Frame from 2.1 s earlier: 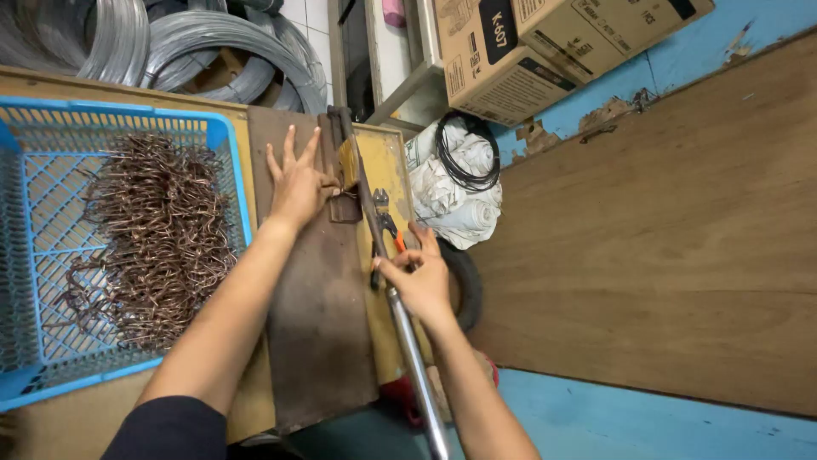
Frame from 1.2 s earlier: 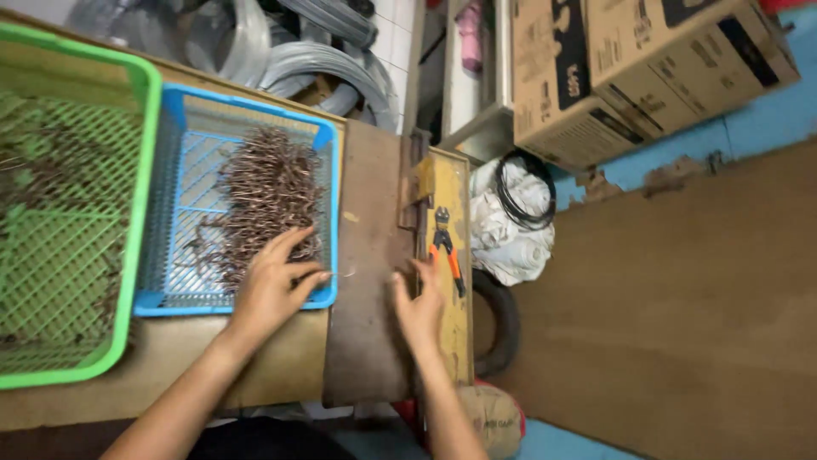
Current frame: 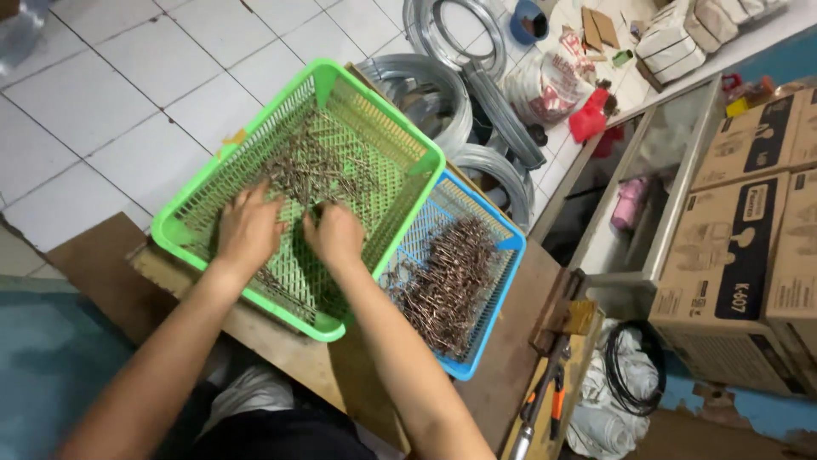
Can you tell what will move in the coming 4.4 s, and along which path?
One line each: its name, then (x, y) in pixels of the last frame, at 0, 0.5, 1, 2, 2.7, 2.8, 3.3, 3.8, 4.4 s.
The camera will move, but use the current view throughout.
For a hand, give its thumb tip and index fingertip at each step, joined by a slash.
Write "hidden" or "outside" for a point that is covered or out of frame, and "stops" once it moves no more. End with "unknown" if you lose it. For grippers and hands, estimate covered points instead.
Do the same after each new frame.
metal lever handle of bending press: (532, 415) (532, 415) (532, 415) (532, 415) (532, 425) (536, 427) (569, 440) (572, 440) (565, 442)
short copper wire piece: hidden hidden (299, 200) (501, 304) (553, 322) (553, 321) (536, 315) (540, 316) (552, 317)
left hand: (285, 226)/(283, 202) (284, 230)/(281, 211) (283, 198)/(281, 191) (497, 309)/(503, 308) (548, 316)/(551, 313) (547, 315)/(548, 312) (526, 306)/(528, 290) (532, 309)/(532, 300) (542, 309)/(540, 308)
right hand: (304, 220)/(319, 218) (312, 223)/(328, 203) (311, 199)/(319, 197) (504, 302)/(497, 309) (534, 419)/(538, 432) (538, 421)/(541, 430) (571, 430)/(574, 436) (573, 431)/(577, 437) (566, 430)/(570, 435)

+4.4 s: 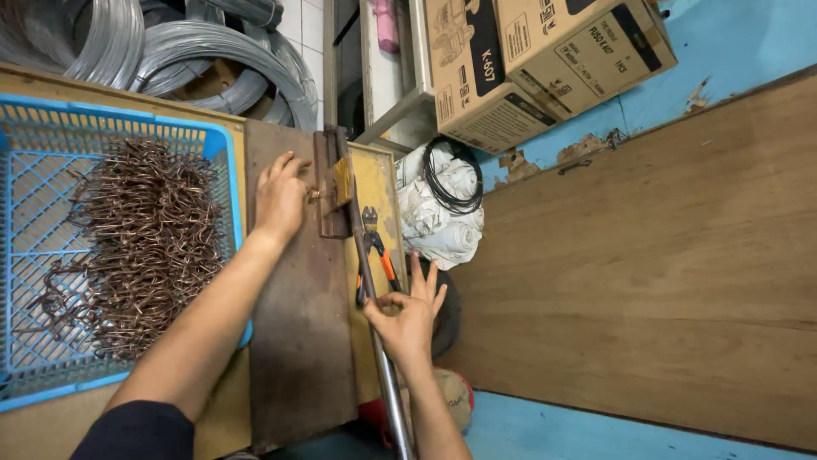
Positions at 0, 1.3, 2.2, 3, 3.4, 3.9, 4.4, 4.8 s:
metal lever handle of bending press: (375, 313) (362, 318) (360, 312) (356, 304) (356, 303) (356, 304) (361, 308) (387, 294)
short copper wire piece: (322, 193) (332, 196) (334, 193) hidden hidden hidden (336, 194) (341, 213)
left hand: (305, 192)/(304, 192) (333, 195)/(331, 199) (329, 190)/(332, 192) (335, 184)/(337, 184) (339, 186)/(335, 183) (338, 191)/(332, 180) (333, 189)/(331, 184) (337, 217)/(337, 212)
right hand: (367, 305)/(375, 305) (354, 309)/(363, 310) (364, 265)/(344, 315) (356, 264)/(334, 312) (353, 266)/(336, 311) (352, 266)/(335, 310) (355, 290)/(367, 295) (376, 274)/(388, 275)

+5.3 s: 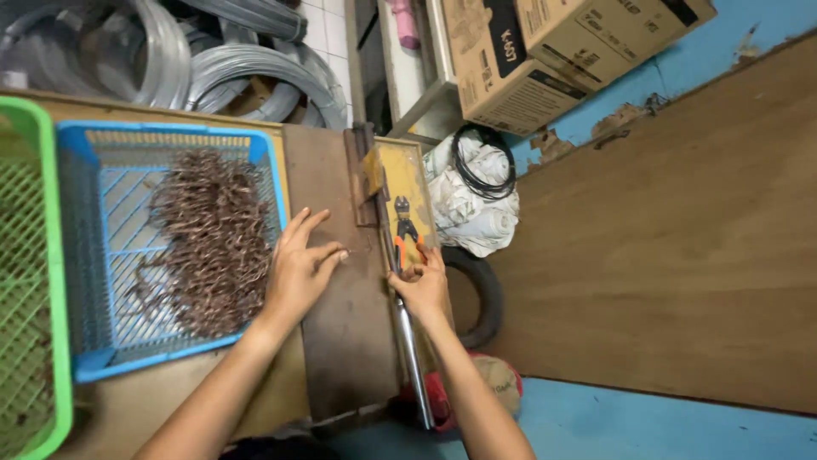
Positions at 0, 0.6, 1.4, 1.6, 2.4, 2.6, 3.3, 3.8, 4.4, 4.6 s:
metal lever handle of bending press: (398, 291) (384, 276) (384, 276) (384, 276) (384, 276) (384, 276) (384, 276) (394, 293) (417, 285) (418, 280)
short copper wire piece: (355, 257) (280, 312) (150, 258) hidden hidden hidden hidden hidden hidden hidden
short copper wire piece: hidden hidden hidden hidden hidden outside (265, 261) (346, 204) (355, 187) (362, 190)
left hand: (345, 255)/(344, 250) (263, 322)/(258, 315) (46, 366)/(45, 349) outside outside outside (240, 267)/(244, 260) (327, 210)/(329, 204) (337, 188)/(336, 187) (353, 188)/(351, 192)
right hand: (391, 277)/(403, 278) (299, 304)/(303, 280) (144, 264)/(143, 255) outside outside outside (289, 253)/(285, 264) (386, 279)/(397, 285) (407, 276)/(419, 283) (409, 273)/(418, 277)

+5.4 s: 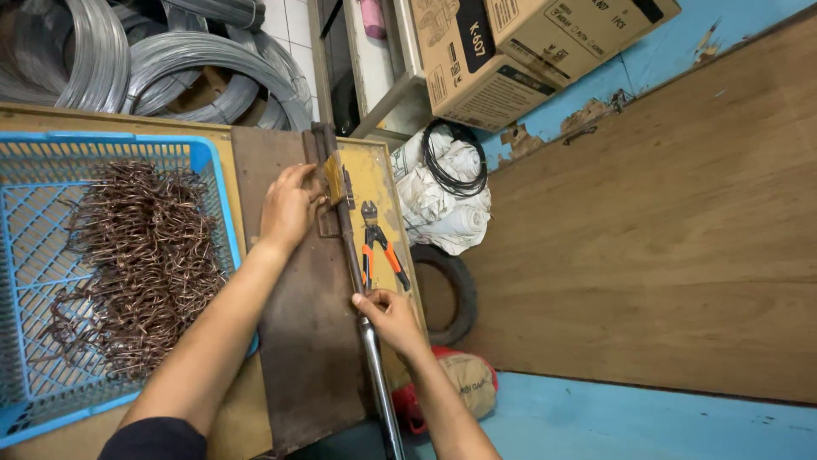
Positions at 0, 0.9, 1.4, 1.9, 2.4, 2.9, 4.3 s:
metal lever handle of bending press: (363, 310) (363, 305) (357, 301) (357, 304) (359, 303) (388, 291) (358, 299)
short copper wire piece: (324, 201) (328, 196) (327, 196) (327, 196) (326, 196) (333, 217) (213, 307)
left hand: (321, 202)/(321, 194) (326, 199)/(324, 187) (327, 191)/(322, 181) (321, 189)/(321, 188) (322, 185)/(323, 193) (331, 220)/(329, 215) (191, 317)/(187, 311)
right hand: (356, 297)/(364, 307) (356, 260)/(343, 312) (352, 262)/(337, 309) (350, 263)/(336, 313) (348, 283)/(361, 291) (370, 264)/(382, 270) (236, 333)/(230, 312)

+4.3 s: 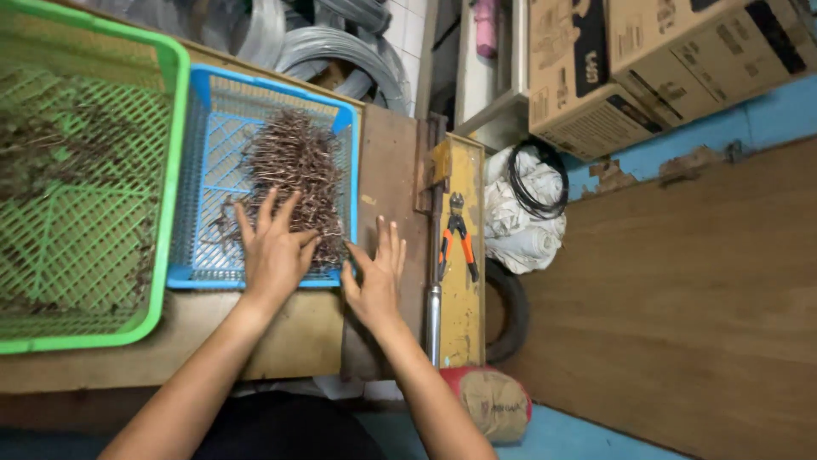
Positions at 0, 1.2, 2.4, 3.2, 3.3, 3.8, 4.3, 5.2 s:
metal lever handle of bending press: (435, 281) (435, 281) (435, 281) (439, 285) (446, 283) (467, 277) (448, 283) (451, 277)
short copper wire piece: hidden hidden (296, 179) (417, 173) (417, 173) (422, 176) (431, 178) (435, 176)
left hand: (318, 242)/(316, 237) (40, 199)/(40, 184) (268, 184)/(274, 179) (402, 174)/(403, 170) (405, 171)/(406, 169) (417, 179)/(413, 173) (430, 180)/(430, 175) (434, 176)/(434, 170)
right hand: (345, 265)/(346, 247) (61, 155)/(60, 157) (314, 182)/(314, 184) (436, 276)/(443, 281) (443, 275)/(450, 280) (462, 266)/(467, 275) (444, 274)/(453, 280) (458, 236)/(436, 274)

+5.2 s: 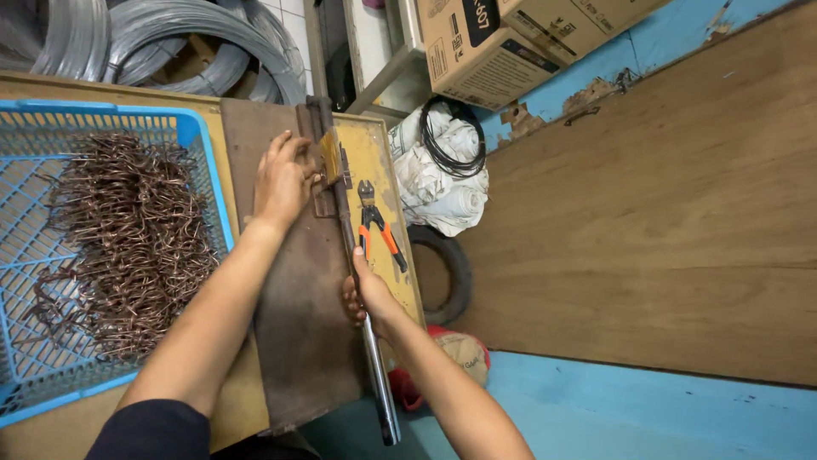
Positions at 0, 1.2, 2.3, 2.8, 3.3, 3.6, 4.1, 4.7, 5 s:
short copper wire piece: (320, 179) (321, 176) (316, 271) (202, 327) (197, 243) hidden hidden hidden hidden
left hand: (319, 179)/(317, 172) (319, 172)/(317, 176) (305, 274)/(302, 267) (182, 344)/(179, 337) (152, 259)/(154, 250) outside outside outside outside
right hand: (360, 247)/(344, 296) (341, 251)/(337, 289) (342, 273)/(359, 269) (214, 326)/(219, 292) (202, 250)/(197, 236) (82, 262)/(67, 247) outside outside outside

